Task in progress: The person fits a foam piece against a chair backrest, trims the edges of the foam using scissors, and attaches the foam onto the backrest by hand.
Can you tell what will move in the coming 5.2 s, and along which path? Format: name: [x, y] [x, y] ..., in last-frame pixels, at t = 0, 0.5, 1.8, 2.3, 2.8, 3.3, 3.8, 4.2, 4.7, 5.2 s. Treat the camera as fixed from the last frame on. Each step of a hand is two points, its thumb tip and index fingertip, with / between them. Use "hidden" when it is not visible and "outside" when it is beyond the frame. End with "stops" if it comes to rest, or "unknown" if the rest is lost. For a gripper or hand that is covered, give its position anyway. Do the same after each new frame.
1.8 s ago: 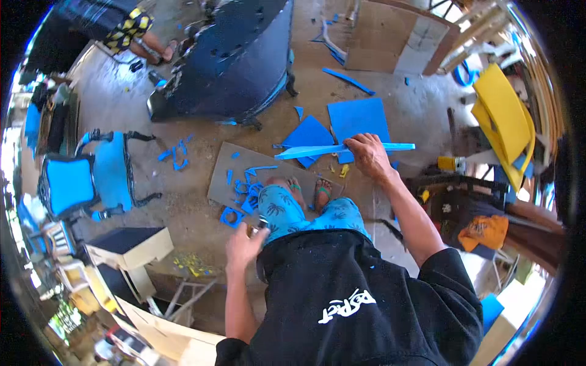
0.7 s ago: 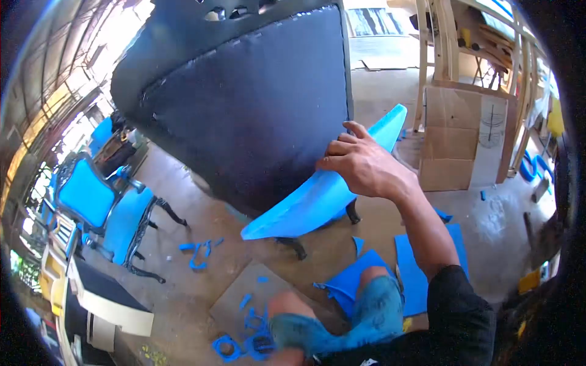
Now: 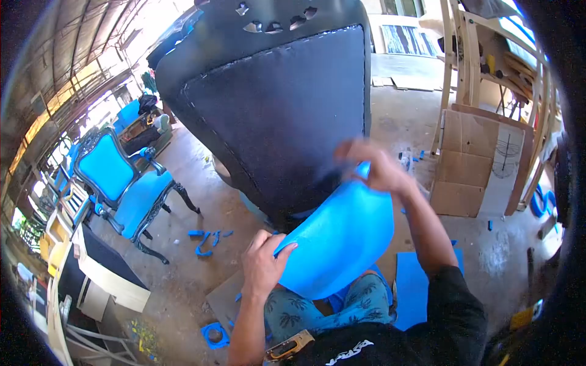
blue foam backrest panel: [339, 240] [330, 244] [299, 119] [290, 123] [298, 117] [316, 111] [297, 115] [300, 117] [298, 118] [302, 122]
left hand: [296, 246]/[285, 239] [291, 243]/[283, 233] [203, 119]/[198, 119] [201, 123]/[197, 123] [193, 114]/[192, 124] [194, 110]/[192, 126] [194, 110]/[190, 113] [257, 60]/[247, 45] [285, 51]/[272, 43] [286, 53]/[276, 48]
right hand: [349, 177]/[339, 161] [370, 80]/[364, 84] [384, 61]/[378, 59] [380, 62]/[374, 60] [374, 60]/[370, 58] [373, 51]/[372, 56] [369, 49]/[369, 55] [371, 52]/[371, 59] [326, 41]/[329, 22] [316, 52]/[318, 33]

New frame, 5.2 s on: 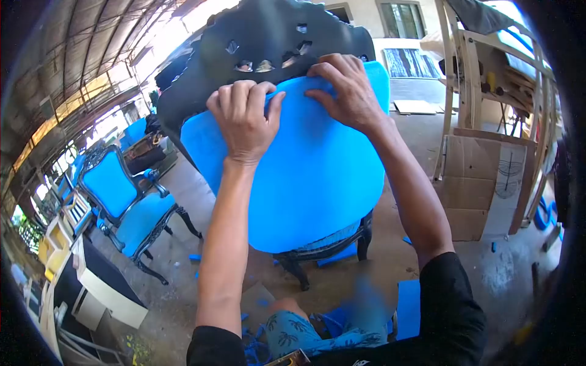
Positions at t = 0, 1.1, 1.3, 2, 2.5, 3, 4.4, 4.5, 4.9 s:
blue foam backrest panel: [298, 165] [298, 226] [278, 248] [248, 324] [256, 334] [275, 317] [274, 320] [275, 320] hidden
large scissors: hidden [366, 314] [382, 323] [399, 332] [403, 334] [400, 327] [344, 346] stops
left hand: [282, 93]/[272, 89] [242, 242]/[193, 236] [234, 289]/[206, 283] [204, 355]/[202, 357] [212, 360]/[199, 362] [304, 348]/[277, 324] [307, 342]/[301, 322] [307, 342]/[301, 322] unknown
right hand: [313, 91]/[315, 71] [342, 180]/[341, 172] [333, 205]/[332, 200] [296, 299]/[298, 297] [396, 348]/[401, 349] [391, 339]/[397, 337] [337, 352]/[345, 357] stops

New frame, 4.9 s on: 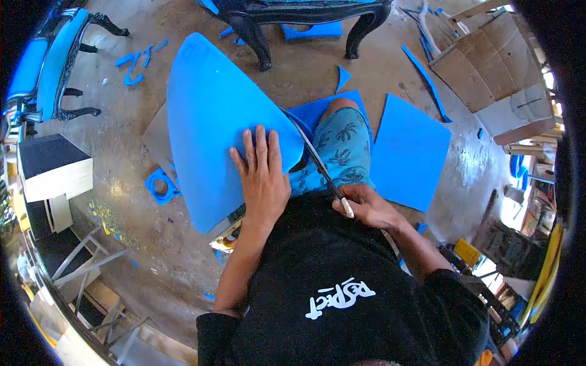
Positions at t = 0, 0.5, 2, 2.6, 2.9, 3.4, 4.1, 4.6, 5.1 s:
large scissors: [326, 175] [326, 177] [327, 176] [327, 176] [324, 171] [323, 170] [322, 172] [322, 163] [316, 162]
right hand: [332, 206]/[340, 212] [332, 206]/[342, 213] [334, 207]/[341, 210] [333, 204]/[345, 212] [329, 200]/[338, 209] [328, 199]/[339, 207] [326, 202]/[336, 209] [325, 190]/[335, 198] [320, 193]/[331, 200]

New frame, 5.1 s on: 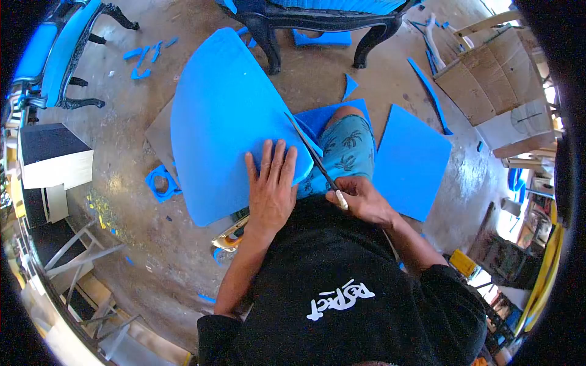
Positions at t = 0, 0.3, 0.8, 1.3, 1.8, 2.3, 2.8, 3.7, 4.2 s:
large scissors: [321, 167] [320, 167] [321, 167] [319, 166] [320, 163] [313, 153] [312, 152] [308, 145] [306, 138]
left hand: [291, 184]/[292, 148] [292, 183]/[292, 147] [292, 186]/[292, 151] [295, 189]/[298, 156] [293, 190]/[297, 158] [297, 191]/[298, 160] [296, 193]/[298, 161] [299, 198]/[299, 164] [303, 204]/[305, 171]
right hand: [327, 196]/[337, 204] [325, 197]/[333, 205] [325, 195]/[334, 205] [323, 192]/[335, 201] [325, 192]/[337, 202] [317, 182]/[328, 191] [319, 184]/[330, 193] [320, 175]/[328, 182] [314, 167]/[317, 176]

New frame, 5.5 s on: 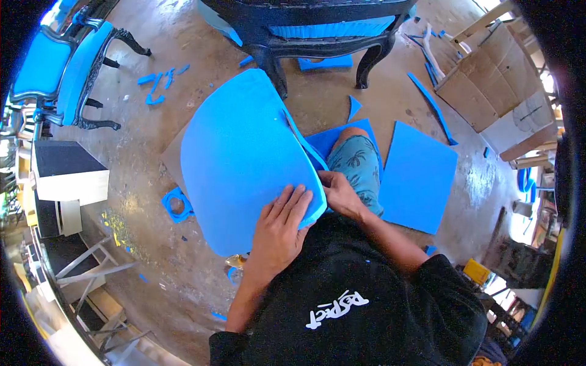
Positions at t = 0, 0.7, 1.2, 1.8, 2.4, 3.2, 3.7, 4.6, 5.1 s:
blue foam backrest panel: [249, 162] [251, 166] [254, 163] [252, 163] [252, 173] [203, 157] [216, 155] [208, 167] [208, 172]
large scissors: [309, 157] [304, 148] [305, 147] [304, 145] [294, 135] [268, 113] [268, 113] [247, 92] [257, 102]
left hand: [309, 223]/[308, 192] [309, 225]/[310, 197] [308, 227]/[310, 198] [309, 231]/[312, 201] [261, 167]/[250, 145] [160, 52]/[152, 63] [149, 47]/[142, 59] [134, 55]/[128, 65] [134, 54]/[129, 64]
right hand: [311, 183]/[311, 189] [307, 171]/[309, 181] [305, 171]/[308, 179] [300, 161]/[298, 165] [305, 163]/[307, 169] [285, 173]/[295, 171] [288, 174]/[298, 175] [283, 164]/[292, 165] [279, 154]/[289, 154]

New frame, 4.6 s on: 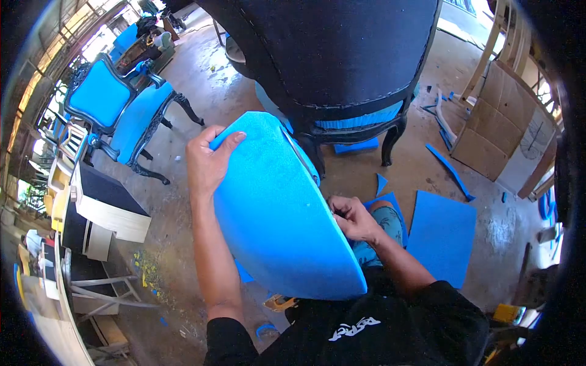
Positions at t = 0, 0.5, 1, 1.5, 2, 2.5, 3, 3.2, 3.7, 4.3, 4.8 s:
blue foam backrest panel: [282, 212] [283, 214] [283, 215] [281, 215] [282, 217] [185, 174] [145, 148] [161, 152] [265, 120] outside outside
large scissors: [307, 169] [314, 175] [314, 172] [320, 167] [321, 159] [417, 201] [419, 256] [416, 254] [426, 260] [464, 279] [464, 279]
left hand: [243, 134]/[233, 138] [246, 134]/[237, 138] [248, 138]/[238, 135] [250, 135]/[238, 134] [246, 135]/[236, 134] [113, 131]/[110, 146] [51, 161]/[60, 154] [52, 176]/[60, 164] [79, 158]/[93, 146] outside outside
right hand: [327, 217]/[332, 219] [325, 210]/[331, 211] [326, 206]/[331, 208] [330, 203]/[342, 204] [334, 199]/[350, 199] [418, 219]/[416, 221] [415, 257]/[414, 261] [410, 260]/[411, 262] [432, 123]/[412, 87] outside outside

